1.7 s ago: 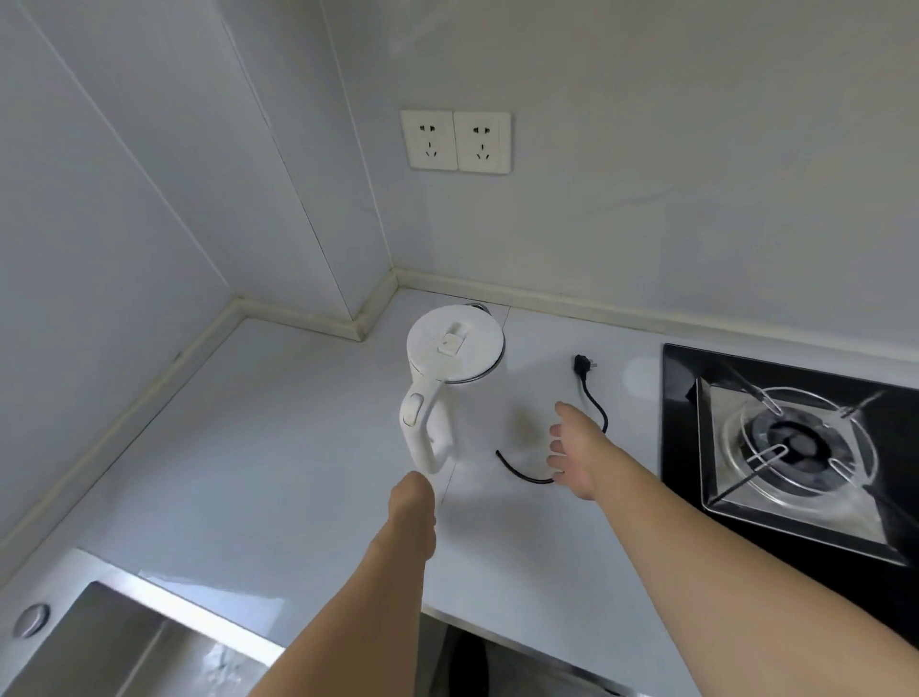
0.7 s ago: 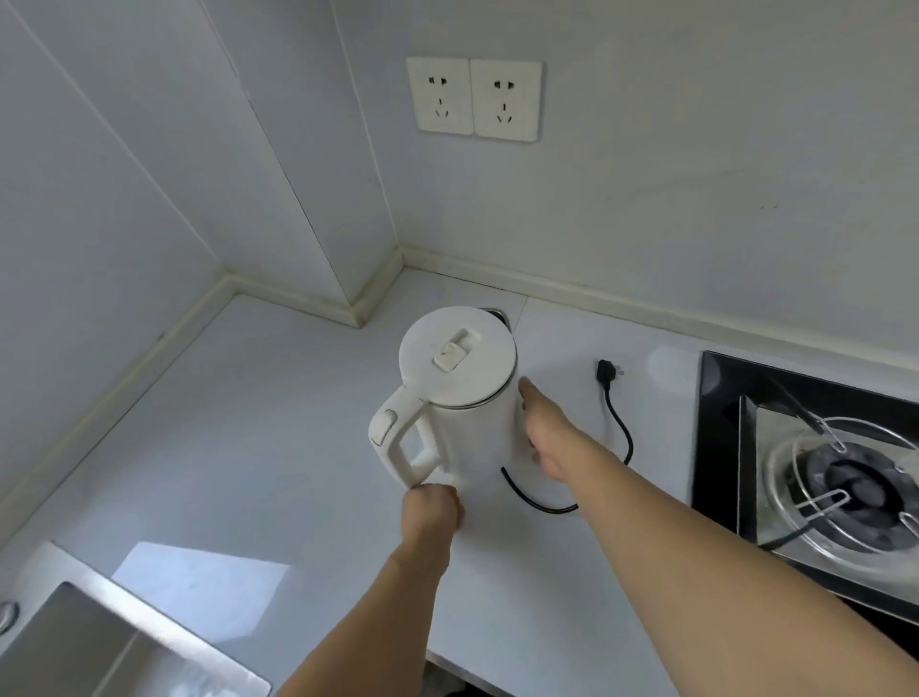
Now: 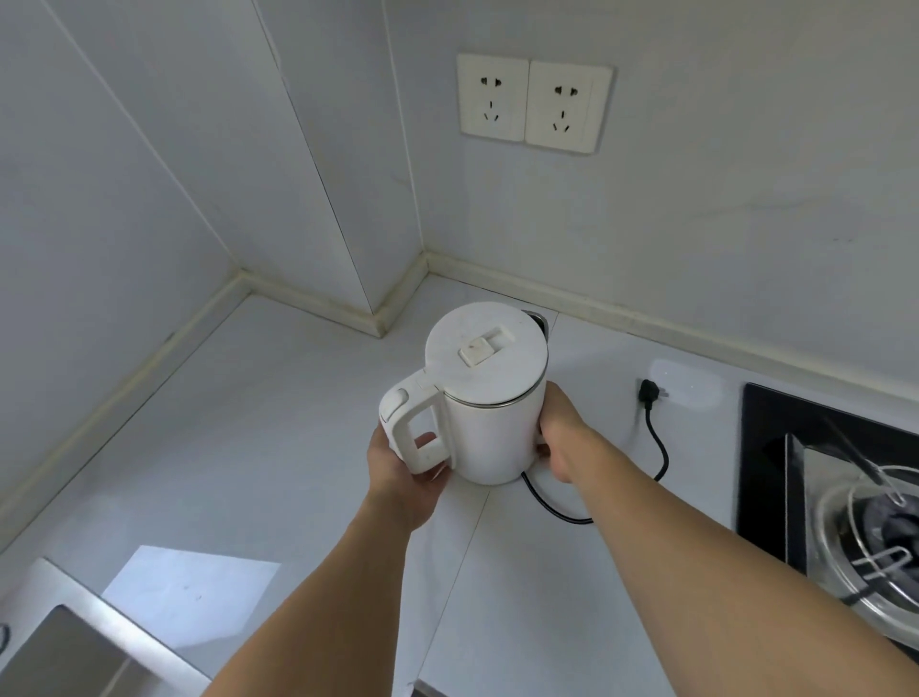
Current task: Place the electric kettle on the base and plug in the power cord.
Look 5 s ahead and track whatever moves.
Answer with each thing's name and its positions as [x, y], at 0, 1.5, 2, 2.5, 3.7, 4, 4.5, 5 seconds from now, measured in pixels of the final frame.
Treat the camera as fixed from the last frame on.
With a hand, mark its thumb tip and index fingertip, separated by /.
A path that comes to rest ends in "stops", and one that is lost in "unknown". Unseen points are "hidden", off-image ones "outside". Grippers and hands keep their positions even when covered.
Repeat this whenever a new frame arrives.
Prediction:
white electric kettle: [485, 400] [450, 313] stops
black power cord with plug: [665, 463] [588, 422] [582, 395] [570, 377] [571, 352] [564, 305] [550, 273] [550, 263]
right hand: [535, 394]/[510, 401] [596, 395]/[590, 395] [569, 370]/[562, 368] [539, 400]/[533, 394] [587, 342]/[586, 356] [575, 301]/[576, 309] [567, 246]/[563, 262] [605, 215]/[595, 223]

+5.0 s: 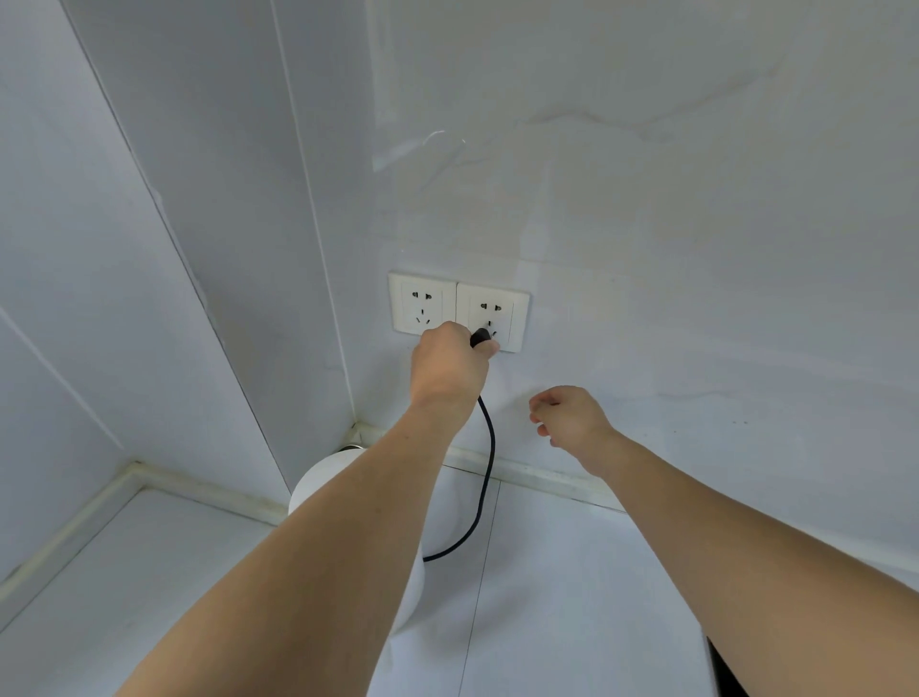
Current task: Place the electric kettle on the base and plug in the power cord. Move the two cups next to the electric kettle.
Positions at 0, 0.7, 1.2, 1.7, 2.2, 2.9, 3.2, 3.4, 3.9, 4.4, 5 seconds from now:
black power cord with plug: [491, 460] [493, 457] [496, 447] [497, 444] [496, 442] [495, 441] [496, 461] stops
left hand: [487, 342]/[465, 365] [489, 341]/[464, 366] [474, 337]/[464, 357] [471, 335]/[473, 355] [471, 332]/[475, 349] [469, 336]/[473, 353] [466, 361]/[456, 356] [532, 411]/[503, 390] [787, 540]/[711, 467] outside/[912, 548] outside
right hand: [536, 404]/[528, 413] [554, 375]/[541, 381] [505, 344]/[512, 372] [502, 332]/[507, 356] [503, 326]/[508, 347] [508, 332]/[508, 347] [562, 389]/[574, 380] [639, 449]/[655, 403] outside outside outside

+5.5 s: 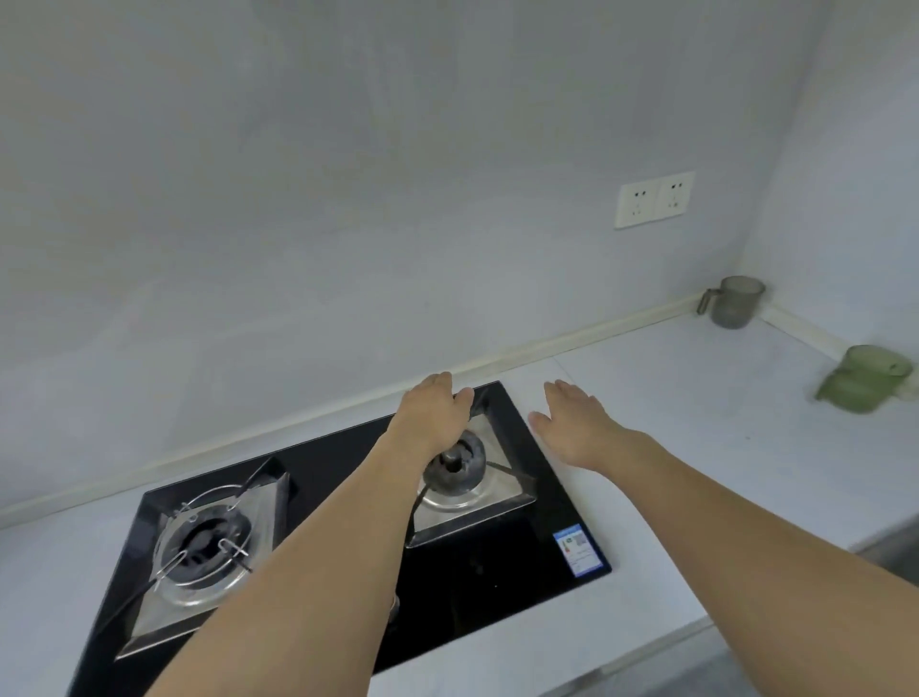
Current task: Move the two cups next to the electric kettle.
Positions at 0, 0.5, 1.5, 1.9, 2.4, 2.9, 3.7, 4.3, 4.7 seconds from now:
grey transparent ribbed cup: [737, 302] [737, 302] [737, 302] [737, 302] [731, 298] [747, 314] [649, 376] [419, 482] [102, 635]
green transparent ribbed cup: [864, 379] [864, 379] [864, 379] [864, 379] [847, 370] [849, 374] [743, 383] [532, 464] [231, 598]
left hand: [463, 388]/[447, 391] [634, 340]/[607, 340] [765, 306]/[743, 292] [783, 291]/[751, 264] [720, 304]/[712, 301] [739, 324]/[734, 337] [632, 394]/[624, 414] [410, 518]/[415, 544] [66, 691]/outside
right hand: [533, 410]/[547, 381] [703, 363]/[706, 351] [839, 370]/[880, 352] [834, 372]/[852, 349] [835, 376]/[860, 338] [843, 376]/[881, 344] [732, 398]/[779, 351] [519, 495]/[552, 410] [204, 646]/[268, 526]

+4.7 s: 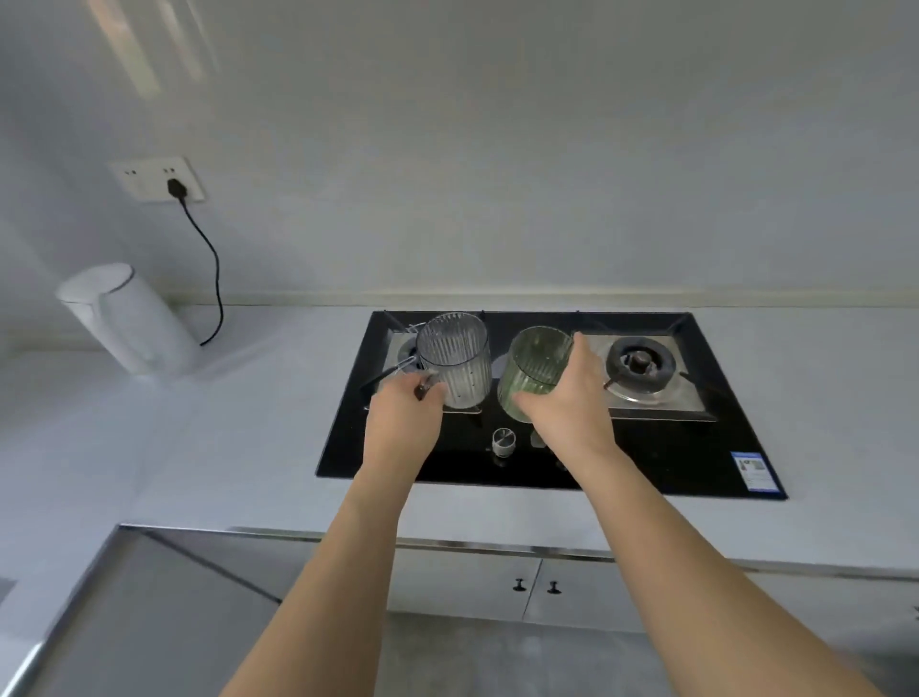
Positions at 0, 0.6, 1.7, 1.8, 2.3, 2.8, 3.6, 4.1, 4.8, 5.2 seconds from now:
grey transparent ribbed cup: [455, 359] [276, 344] [136, 365] [152, 352] [207, 302] [232, 290] [249, 290] [248, 290] [236, 285] [236, 285]
green transparent ribbed cup: [534, 371] [352, 338] [216, 339] [229, 334] [270, 305] [284, 297] [292, 300] [289, 298] [264, 289] [264, 289]
left hand: [436, 382]/[435, 400] [267, 370]/[261, 392] [133, 391]/[121, 404] [151, 378]/[140, 391] [205, 326]/[203, 336] [232, 313]/[230, 318] [246, 311]/[251, 318] [248, 314]/[246, 314] [154, 365]/[156, 367] [202, 356]/[202, 339]
right hand: [516, 392]/[572, 331] [333, 353]/[374, 298] [199, 354]/[229, 309] [212, 350]/[243, 306] [254, 318]/[284, 281] [272, 309]/[298, 273] [284, 312]/[308, 278] [277, 315]/[308, 277] [185, 328]/[198, 323] [203, 299]/[195, 299]

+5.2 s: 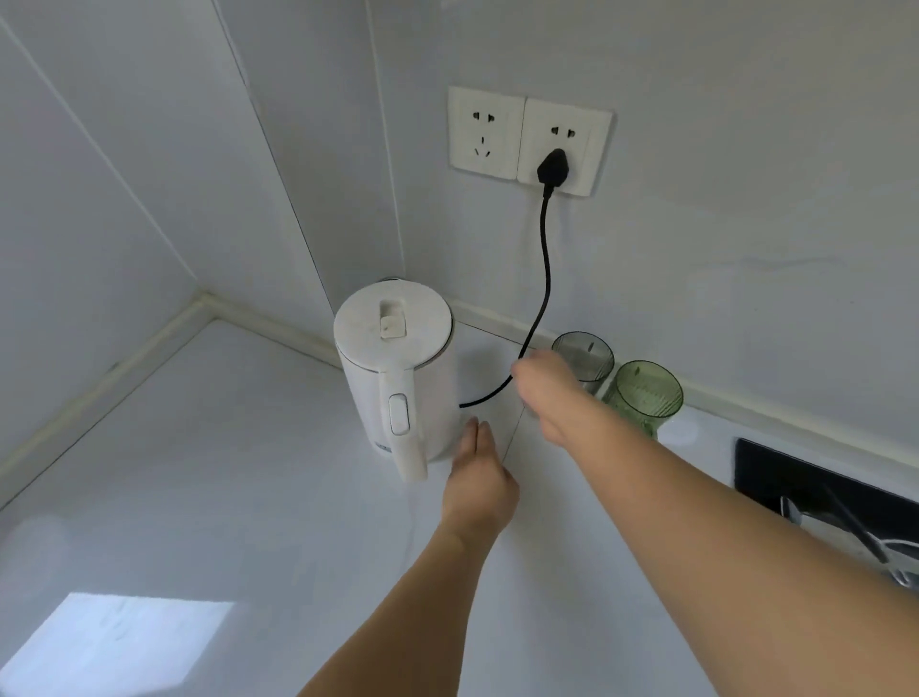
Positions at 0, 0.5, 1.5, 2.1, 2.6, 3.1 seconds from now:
black power cord with plug: [547, 295] [547, 295] [547, 295] [544, 288] [548, 281] [548, 264]
left hand: [488, 465]/[480, 419] [396, 525]/[413, 503] [413, 519]/[415, 496] [500, 396]/[475, 377] [512, 368]/[508, 369] [527, 334]/[523, 349]
right hand: [522, 377]/[517, 379] [464, 405]/[450, 414] [484, 401]/[486, 406] [528, 323]/[521, 311] [548, 291]/[535, 288] [551, 257]/[546, 277]

